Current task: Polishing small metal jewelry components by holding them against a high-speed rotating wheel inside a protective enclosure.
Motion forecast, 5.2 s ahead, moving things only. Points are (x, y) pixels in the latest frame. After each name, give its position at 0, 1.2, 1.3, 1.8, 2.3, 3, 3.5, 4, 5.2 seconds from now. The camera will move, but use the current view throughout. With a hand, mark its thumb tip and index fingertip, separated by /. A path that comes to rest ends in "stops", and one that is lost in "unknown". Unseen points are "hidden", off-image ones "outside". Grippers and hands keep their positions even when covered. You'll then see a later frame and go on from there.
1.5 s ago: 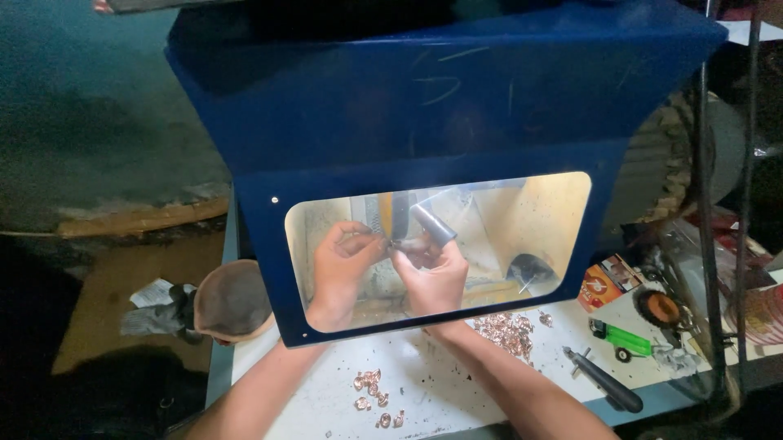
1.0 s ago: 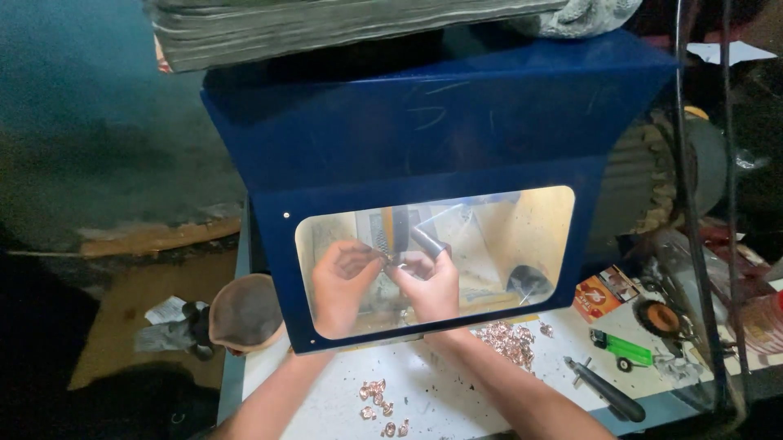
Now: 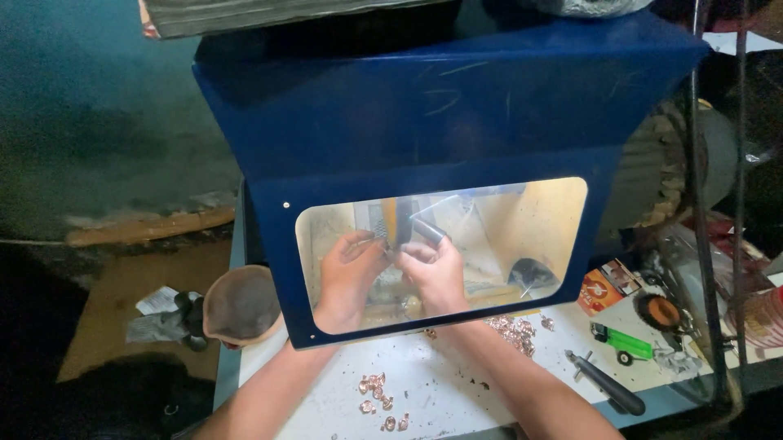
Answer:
left hand: (385, 244)/(374, 233) (383, 243)/(377, 228) (383, 243)/(379, 229) (380, 252)/(370, 235) (380, 259)/(372, 224) (386, 261)/(367, 217) (391, 246)/(357, 218) (397, 249)/(377, 235) (390, 256)/(367, 237)
right hand: (388, 256)/(413, 226) (382, 248)/(394, 225) (384, 247)/(399, 227) (381, 260)/(407, 224) (390, 254)/(410, 228) (391, 258)/(410, 229) (402, 247)/(423, 227) (404, 247)/(431, 226) (394, 254)/(415, 228)

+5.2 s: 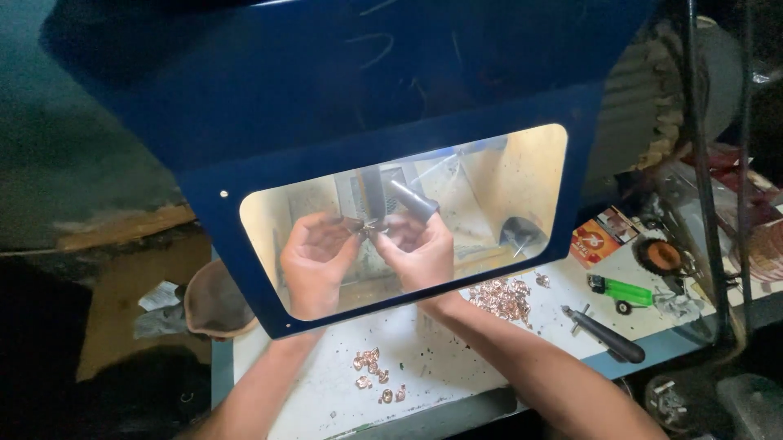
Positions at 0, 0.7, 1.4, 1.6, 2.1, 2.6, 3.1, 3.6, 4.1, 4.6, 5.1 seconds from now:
small rose-gold jewelry piece: (368, 229) (372, 224) (369, 225) (367, 230) (373, 225) (373, 226) (374, 234) (384, 225) stops
left hand: (364, 234)/(337, 217) (362, 227)/(338, 207) (361, 225)/(328, 210) (361, 230)/(323, 210) (367, 226)/(324, 206) (370, 221)/(331, 209) (372, 241)/(324, 222) (377, 222)/(338, 208) (369, 225)/(331, 209) (373, 236)/(340, 221) (376, 226)/(342, 218)
right hand: (365, 232)/(387, 201) (372, 230)/(378, 197) (369, 226)/(376, 194) (365, 234)/(380, 194) (373, 230)/(391, 193) (373, 221)/(389, 193) (379, 237)/(389, 209) (385, 224)/(396, 202) (381, 226)/(393, 201) (375, 242)/(365, 237) (378, 224)/(375, 241)

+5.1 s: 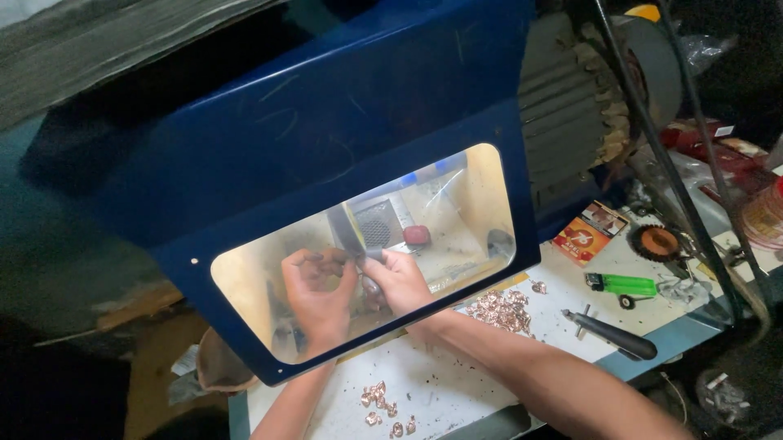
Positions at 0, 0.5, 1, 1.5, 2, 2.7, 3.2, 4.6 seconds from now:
small rose-gold jewelry piece: (358, 262) (352, 260) (344, 268) (346, 273) (347, 271) (355, 263) stops
left hand: (353, 259)/(318, 258) (348, 260)/(315, 260) (343, 279)/(311, 272) (342, 282)/(308, 265) (340, 273)/(307, 256) (344, 266)/(347, 258) (343, 264)/(345, 255) (349, 275)/(340, 259)
right hand: (355, 258)/(354, 274) (351, 259)/(354, 276) (349, 271)/(349, 289) (347, 269)/(365, 292) (350, 273)/(364, 293) (359, 258)/(370, 265) (359, 252)/(358, 253) (353, 266)/(359, 283)

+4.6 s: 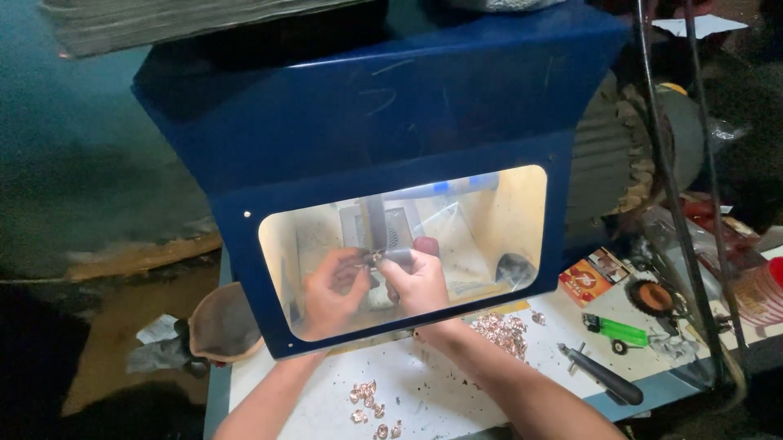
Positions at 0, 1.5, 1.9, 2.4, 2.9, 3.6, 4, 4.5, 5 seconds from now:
right hand: (379, 260)/(383, 277) (375, 254)/(373, 270) (362, 258)/(365, 276) (366, 271)/(364, 283) (367, 273)/(366, 289) (373, 252)/(385, 267) (363, 248)/(383, 271) (361, 247)/(378, 270) (364, 262)/(377, 284)

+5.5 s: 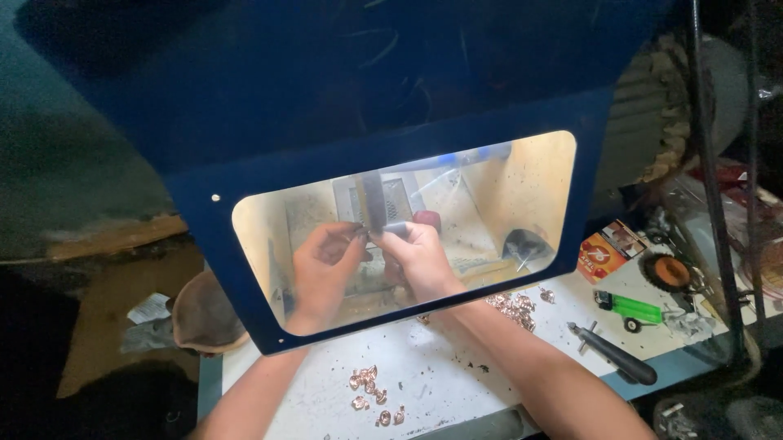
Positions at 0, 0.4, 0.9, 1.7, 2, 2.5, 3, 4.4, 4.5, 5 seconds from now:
small rose-gold jewelry piece: (366, 233) (362, 245) (368, 261) (368, 269) (365, 264) (365, 261) (376, 243) (369, 243) stops
left hand: (367, 238)/(360, 225) (360, 250)/(354, 239) (370, 270)/(364, 254) (367, 271)/(368, 261) (365, 264)/(363, 259) (366, 262)/(363, 258) (370, 253)/(366, 237) (366, 256)/(355, 242) stops
right hand: (364, 233)/(384, 259) (359, 251)/(378, 277) (373, 264)/(380, 278) (371, 272)/(372, 285) (374, 272)/(371, 279) (371, 264)/(393, 286) (376, 243)/(389, 270) (364, 243)/(384, 280) (368, 247)/(382, 281) (369, 252)/(373, 278)

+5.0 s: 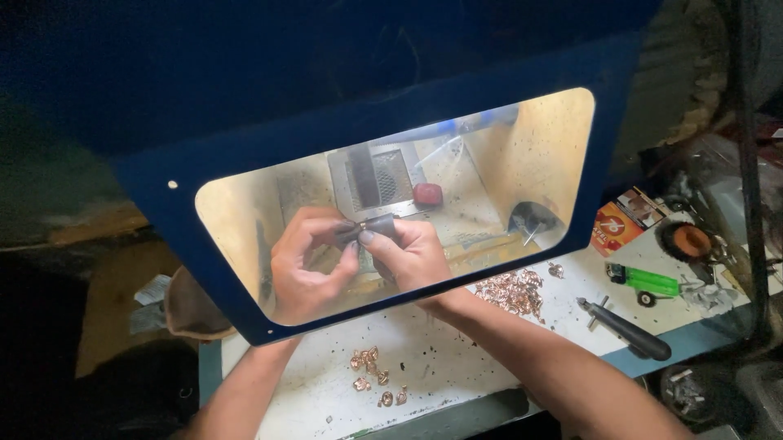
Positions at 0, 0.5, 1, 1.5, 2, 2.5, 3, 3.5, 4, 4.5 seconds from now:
small rose-gold jewelry piece: (362, 226) (365, 217) (367, 217) (410, 263) (454, 309) (454, 309) hidden hidden hidden hidden
small rose-gold jewelry piece: (371, 354) (371, 354) (371, 354) (371, 354) (371, 354) (371, 354) (367, 355) (372, 295) (376, 243) (376, 235)
left hand: (358, 241)/(349, 225) (358, 225)/(353, 207) (357, 225)/(351, 208) (329, 223)/(345, 221) (331, 222)/(350, 223) (332, 222)/(352, 228) (331, 222)/(352, 228) (330, 220)/(349, 223) (370, 246)/(366, 219) (372, 242)/(362, 210)
right hand: (362, 231)/(367, 259) (364, 210)/(376, 245) (358, 214)/(375, 239) (424, 281)/(385, 276) (416, 275)/(385, 271) (407, 263)/(390, 260) (375, 369)/(366, 352) (362, 294)/(363, 269) (371, 248)/(374, 222) (374, 252)/(375, 212)

